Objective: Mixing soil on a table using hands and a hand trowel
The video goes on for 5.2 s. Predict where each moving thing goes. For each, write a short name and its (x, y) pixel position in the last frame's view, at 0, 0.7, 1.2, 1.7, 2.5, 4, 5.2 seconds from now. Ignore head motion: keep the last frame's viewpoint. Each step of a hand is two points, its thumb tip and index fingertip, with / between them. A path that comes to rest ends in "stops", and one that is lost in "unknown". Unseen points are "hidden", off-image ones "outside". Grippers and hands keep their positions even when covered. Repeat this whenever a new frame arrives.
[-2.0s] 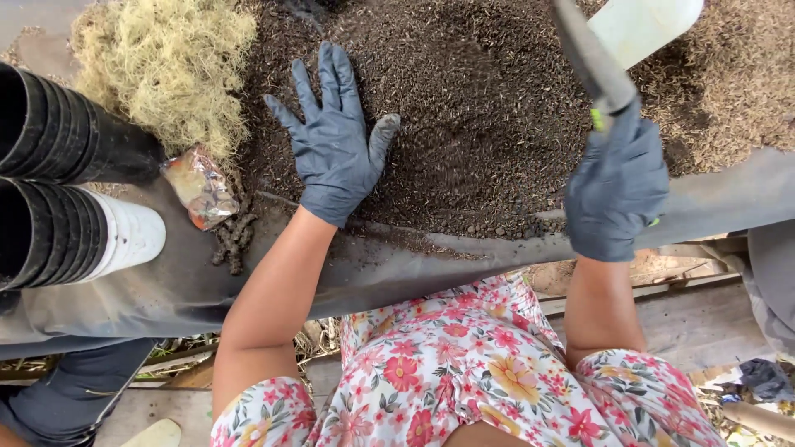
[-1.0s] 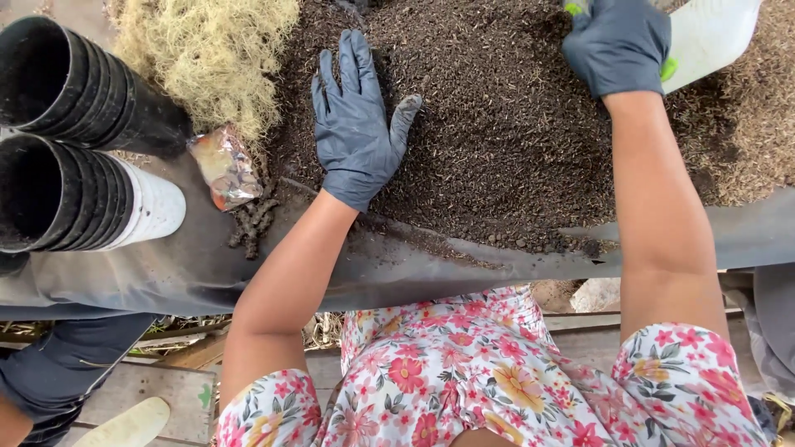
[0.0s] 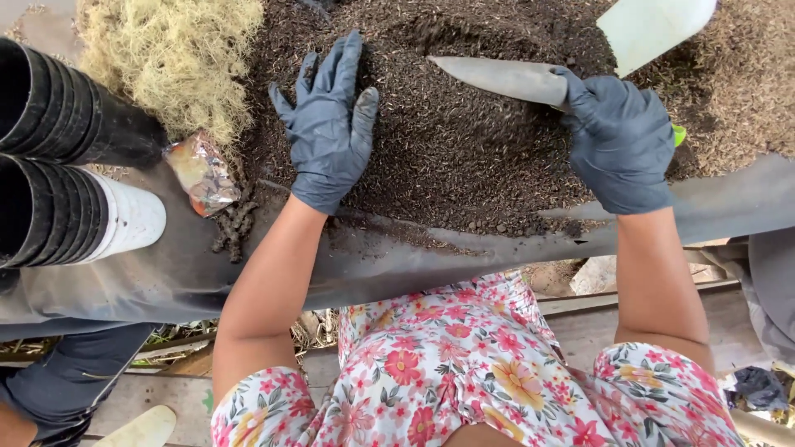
metal hand trowel with green handle: (534, 84) (555, 116) (596, 134) (466, 130) (563, 13) (546, 88) (501, 46)
pile of dark potting soil: (466, 130) (450, 124) (455, 126) (452, 115) (448, 118) (472, 134) (463, 120)
left hand: (374, 92)/(352, 39) (343, 76)/(325, 34) (344, 79)/(333, 42) (309, 70)/(318, 35) (319, 71)/(323, 38) (398, 117)/(402, 74) (363, 82)/(320, 30)
right hand: (587, 111)/(568, 71) (579, 140)/(580, 149) (613, 160)/(623, 143) (501, 147)/(514, 160) (571, 45)/(592, 71) (579, 99)/(585, 124) (523, 64)/(523, 66)

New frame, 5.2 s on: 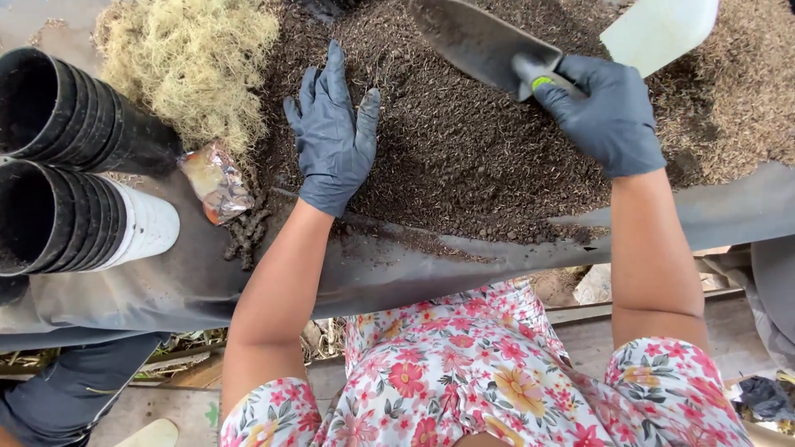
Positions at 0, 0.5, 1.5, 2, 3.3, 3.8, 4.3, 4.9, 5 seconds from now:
metal hand trowel with green handle: (509, 60) (559, 57) (493, 140) (471, 164) (650, 132) (593, 87) (579, 74) stops
pile of dark potting soil: (472, 130) (464, 132) (455, 127) (458, 115) (456, 134) (449, 144) (452, 136) stops
left hand: (375, 94)/(333, 45) (334, 83)/(322, 46) (330, 85)/(278, 56) (309, 80)/(268, 51) (343, 191)/(284, 155) (349, 113)/(312, 56) (393, 43)/(367, 17) (415, 21)/(409, 11) (406, 33)/(389, 57)
right hand: (531, 76)/(531, 79) (571, 75)/(591, 106) (528, 143)/(544, 173) (509, 166)/(509, 163) (647, 169)/(677, 159) (597, 134)/(605, 107) (589, 116)/(589, 87) (584, 116)/(586, 95) (583, 118)/(587, 93)

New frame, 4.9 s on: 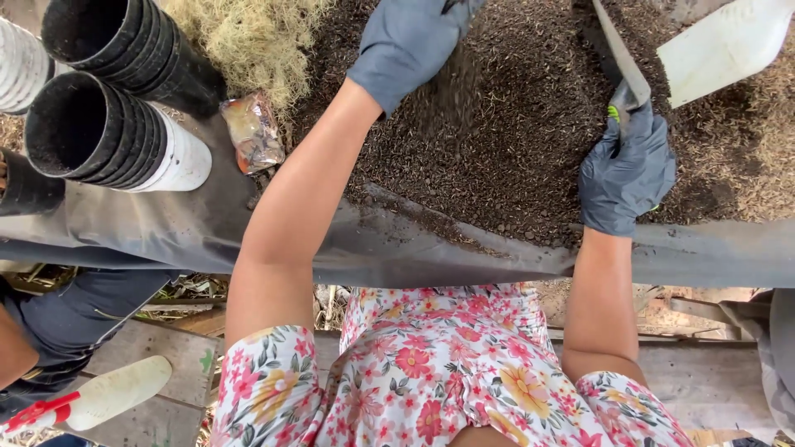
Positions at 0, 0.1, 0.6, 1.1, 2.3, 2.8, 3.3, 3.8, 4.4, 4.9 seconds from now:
metal hand trowel with green handle: (625, 75) (626, 70) (634, 85) (609, 63) outside (641, 33) (617, 102) (665, 57) (641, 65) (641, 65)
pile of dark potting soil: (497, 118) (494, 120) (488, 113) (484, 118) (498, 114) (517, 113) (512, 120) (512, 110) (498, 122) (497, 118)
left hand: outside (462, 7)/(440, 30) (435, 120)/(371, 31) (394, 30)/outside (464, 3)/outside (468, 76)/(461, 1) (421, 105)/(437, 83) (441, 23)/outside (472, 105)/outside (463, 7)/outside
right hand: (624, 120)/(631, 98) (623, 123)/(632, 96) (626, 113)/(647, 94) (613, 98)/(624, 74) (615, 23)/(608, 21) (655, 54)/(673, 63) (645, 121)/(641, 102) (677, 96)/(703, 93) (513, 77)/(550, 5) outside

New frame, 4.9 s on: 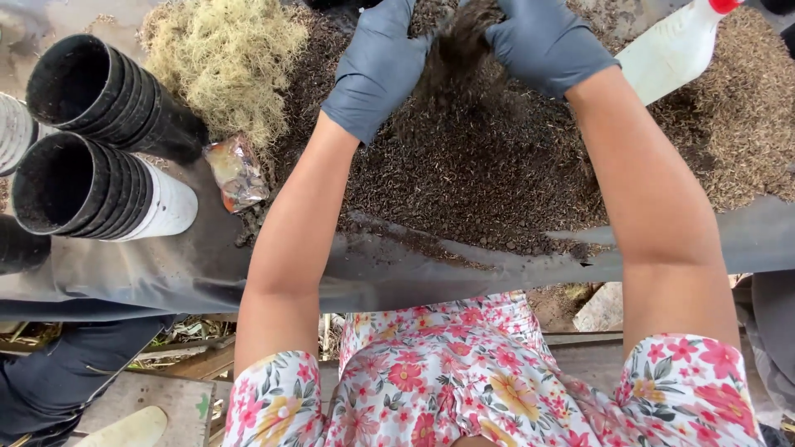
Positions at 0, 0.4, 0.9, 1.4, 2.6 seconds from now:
pile of dark potting soil: (466, 137) (459, 141) (448, 140) (461, 136) (453, 142)
left hand: (424, 40)/outside (405, 46)/outside (414, 132)/(417, 63) (397, 32)/outside (418, 59)/(417, 43)
right hand: (496, 25)/outside (490, 54)/(457, 38) (445, 135)/(439, 83) (461, 24)/outside (450, 49)/(450, 49)

